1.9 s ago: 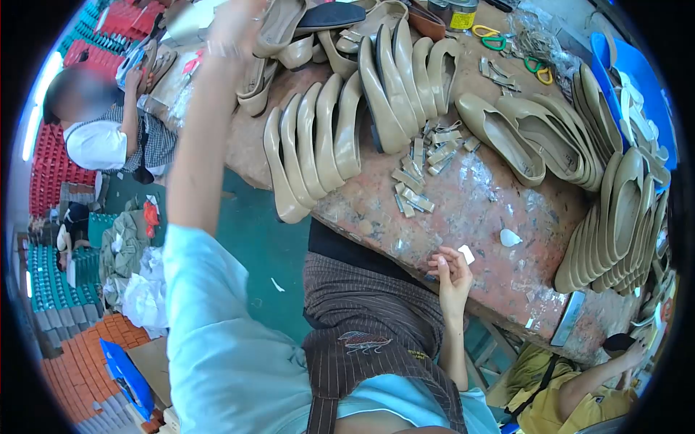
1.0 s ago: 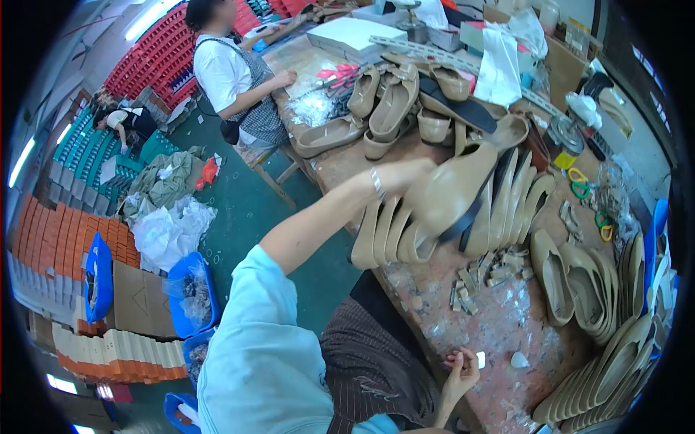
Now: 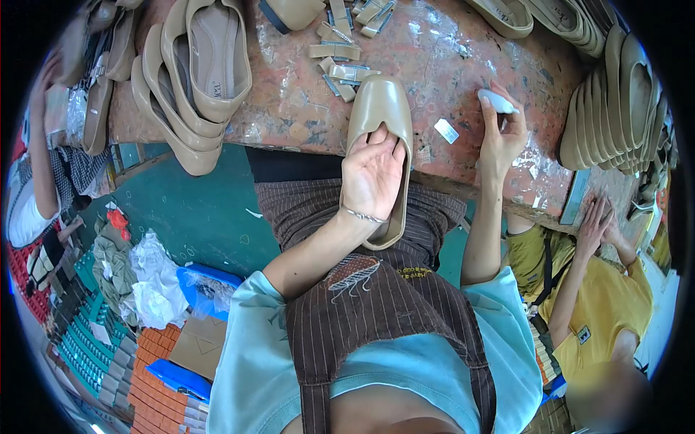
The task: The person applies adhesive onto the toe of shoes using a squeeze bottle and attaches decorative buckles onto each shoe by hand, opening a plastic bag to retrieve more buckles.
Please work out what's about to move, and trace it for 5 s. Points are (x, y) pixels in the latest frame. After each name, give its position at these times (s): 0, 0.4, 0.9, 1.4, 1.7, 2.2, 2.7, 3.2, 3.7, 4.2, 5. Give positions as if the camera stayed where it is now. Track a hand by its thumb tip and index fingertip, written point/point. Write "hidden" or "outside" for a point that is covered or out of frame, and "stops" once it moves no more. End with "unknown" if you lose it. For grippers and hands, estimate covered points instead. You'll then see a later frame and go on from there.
beige flat shoe: (380, 152) (370, 166) (366, 167) (366, 167) stops
small white glue squeeze bottle: (496, 102) (430, 140) (404, 142) (400, 140) (401, 139) (459, 109) (469, 95) stops
beige bow buckle: (353, 73) (353, 73) (353, 73) (353, 73) (353, 73) (353, 73) (353, 73) (353, 73) (406, 118) (374, 130) (376, 131)
left hand: (383, 143)/(380, 115) (379, 169)/(369, 145) (383, 164)/(377, 124) (383, 161)/(378, 126) (382, 161)/(378, 128) (380, 163)/(370, 143) (376, 160)/(370, 141) (375, 160)/(369, 138) (374, 154)/(376, 136) (373, 153)/(378, 128) (369, 134)/(378, 126)
right hand: (482, 101)/(494, 90) (422, 152)/(429, 129) (405, 150)/(410, 134) (399, 147)/(410, 137) (402, 147)/(416, 141) (451, 117)/(454, 104) (456, 118)/(460, 103) (362, 79)/(356, 60) (418, 116)/(404, 104) (383, 128)/(379, 115) (385, 133)/(405, 104)

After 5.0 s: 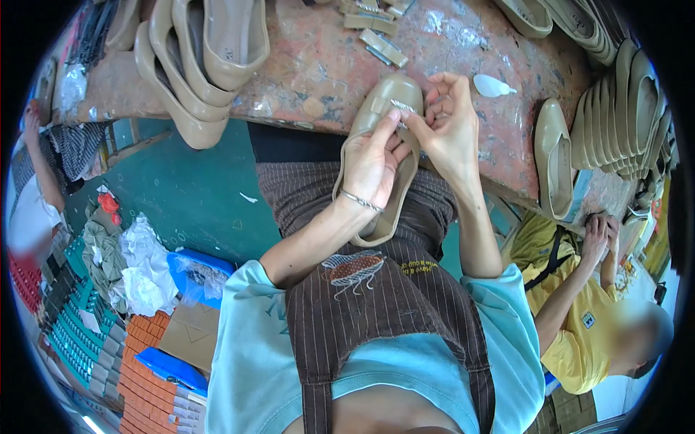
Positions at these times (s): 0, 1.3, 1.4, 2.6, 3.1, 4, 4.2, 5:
beige flat shoe: (382, 154) outside stops
beige flat shoe: (236, 35) (312, 86) (377, 140) (383, 137) (382, 138) (383, 136) (382, 137) (341, 147)
small white glue squeeze bottle: (492, 87) (493, 87) (498, 92) (426, 109) (431, 109) (436, 111) (472, 99) (492, 84)
left hand: (392, 113)/(399, 107) (268, 126)/(257, 83) (340, 163)/(339, 120) (403, 130)/(397, 97) (401, 129)/(396, 103) (401, 127)/(396, 107) (394, 135)/(389, 116) (344, 138)/(333, 118)
right hand: (408, 114)/(430, 87) (476, 90)/(494, 81) (485, 91)/(495, 84) (424, 118)/(436, 106) (431, 118)/(447, 113) (437, 121)/(448, 112) (467, 110)/(473, 96) (405, 72)/(407, 46)

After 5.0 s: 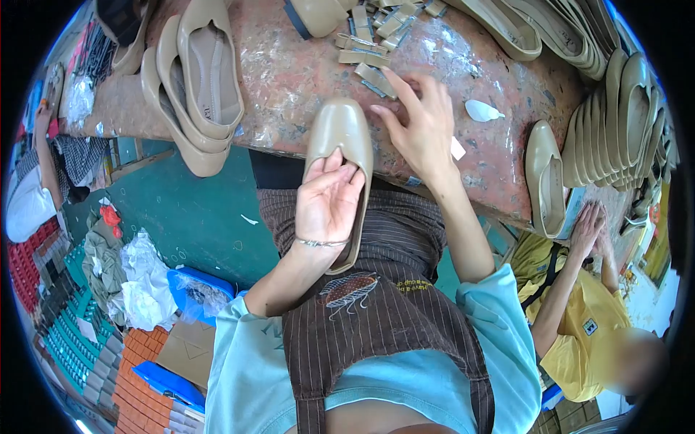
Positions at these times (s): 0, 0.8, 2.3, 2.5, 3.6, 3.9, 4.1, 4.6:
beige flat shoe: (337, 179) (339, 179) (55, 93) hidden (100, 52) stops
beige flat shoe: (211, 67) (211, 67) (211, 67) (211, 67) (364, 164) (367, 159) (366, 158) (369, 164)
small white glue squeeze bottle: (482, 112) (482, 112) (482, 112) (482, 112) (485, 116) (461, 136) (455, 143) (458, 157)
beige bow buckle: (376, 81) (333, 135) hidden hidden hidden hidden hidden hidden
left hand: (340, 171)/(330, 152) (341, 161)/(343, 139) unknown
right hand: (397, 106)/(399, 80) (352, 133)/(352, 127) (574, 238)/(577, 237) (542, 215)/(548, 212) (471, 113)/(478, 105) (448, 136)/(456, 122) (441, 141)/(449, 129) (446, 156)/(453, 143)

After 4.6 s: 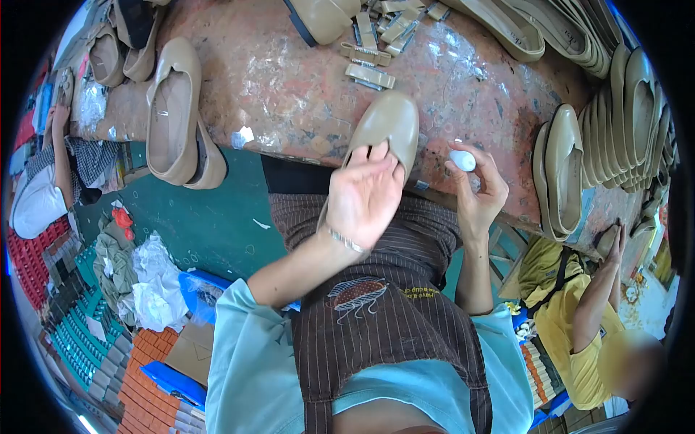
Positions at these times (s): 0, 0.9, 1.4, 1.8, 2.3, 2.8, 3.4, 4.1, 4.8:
beige flat shoe: (375, 168) (374, 181) (373, 182) (374, 183) stops
small white glue squeeze bottle: (463, 161) (421, 159) (414, 157) (413, 156) (411, 156) (483, 111) (473, 104) stops
beige bow buckle: (370, 77) (370, 77) (370, 77) (370, 77) (370, 77) (370, 77) (368, 74) (395, 143) (392, 145)
left hand: (384, 162)/(369, 152) (401, 175)/(383, 182) (396, 175)/(393, 162) (398, 173)/(400, 154) (398, 172)/(398, 151) (398, 171)/(383, 175) (377, 168)/(382, 156) (375, 164)/(387, 144) (381, 148)/(390, 135)
right hand: (451, 160)/(458, 146) (419, 167)/(425, 151) (415, 165)/(422, 152) (415, 166)/(423, 153) (417, 165)/(423, 155) (472, 114)/(480, 107) (378, 86)/(372, 67) (403, 144)/(397, 132) (398, 144)/(408, 132)

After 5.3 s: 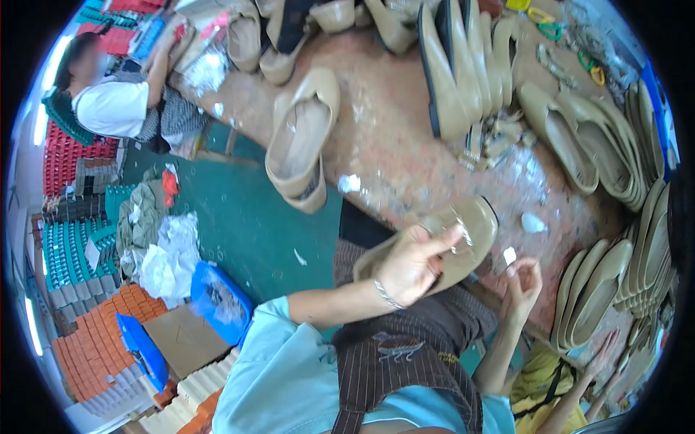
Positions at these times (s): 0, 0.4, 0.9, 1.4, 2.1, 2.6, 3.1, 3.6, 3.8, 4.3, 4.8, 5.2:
beige flat shoe: (432, 250) outside (251, 30) stops
beige flat shoe: (302, 132) (302, 132) (300, 126) (399, 129) (455, 269) (454, 261) (453, 260) (452, 260) (453, 260) (454, 261) (463, 273) (458, 273)
small white glue squeeze bottle: (532, 222) (532, 222) (532, 222) (532, 222) (509, 262) (492, 251) (489, 248) (494, 251) (487, 248) (528, 243) (555, 230) (555, 230)
beige bow buckle: (470, 160) (470, 160) (470, 160) (470, 160) (470, 160) (470, 160) (470, 160) hidden hidden hidden hidden (487, 154)
left hand: (453, 227)/(464, 212) outside (285, 154)/(279, 126) (344, 138)/(338, 133) (452, 285)/(457, 259) (467, 260)/(470, 239) (467, 259)/(470, 238) (466, 260)/(470, 240) (468, 258)/(472, 238) (460, 259)/(460, 245) (458, 253)/(466, 239) (457, 252)/(465, 239)
right hand: (508, 268)/(516, 268) (484, 278)/(487, 277) (496, 257)/(497, 255) (532, 250)/(554, 244) (502, 266)/(510, 255) (491, 259)/(499, 248) (490, 256)/(498, 248) (495, 257)/(503, 255) (491, 256)/(499, 255) (519, 250)/(526, 242) (548, 257)/(564, 252) (495, 175)/(498, 168)

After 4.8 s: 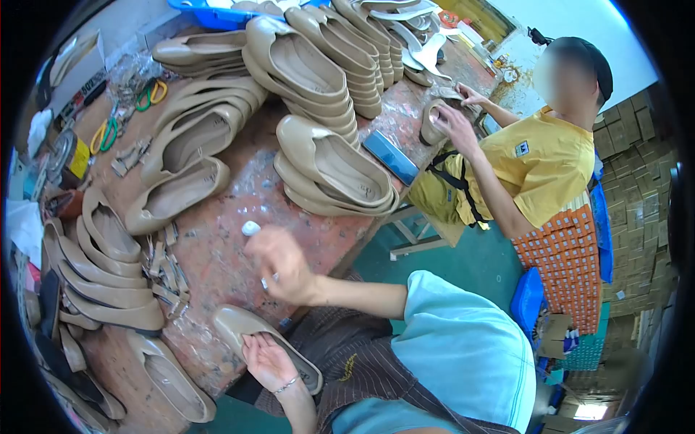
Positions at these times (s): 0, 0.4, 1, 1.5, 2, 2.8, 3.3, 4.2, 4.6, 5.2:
beige flat shoe: (266, 347) (266, 349) (265, 348) (257, 352) (256, 353) (238, 368) hidden hidden hidden hidden
beige flat shoe: (170, 376) (170, 376) (170, 376) (170, 376) (170, 376) (170, 376) (170, 376) (260, 357) (249, 356) (246, 354)
small white glue squeeze bottle: (251, 229) (251, 229) (251, 229) (251, 229) (251, 229) (251, 229) (251, 229) (259, 264) (253, 309) (229, 327)
beige bow buckle: hidden (176, 290) (238, 285) (237, 317) (234, 326) (226, 353) hidden hidden hidden hidden
left hand: (252, 343)/(241, 331) (251, 344)/(242, 333) (252, 339)/(241, 332) (246, 338)/(239, 330) (244, 339)/(238, 329) (219, 364)/(218, 354) unknown
right hand: (260, 260)/(251, 248) (187, 297)/(182, 293) (253, 290)/(244, 281) (239, 315)/(236, 310) (232, 325)/(235, 318) (244, 326)/(235, 308) (270, 263)/(268, 251) (260, 271)/(253, 263) (255, 321)/(242, 312) (232, 332)/(224, 325)

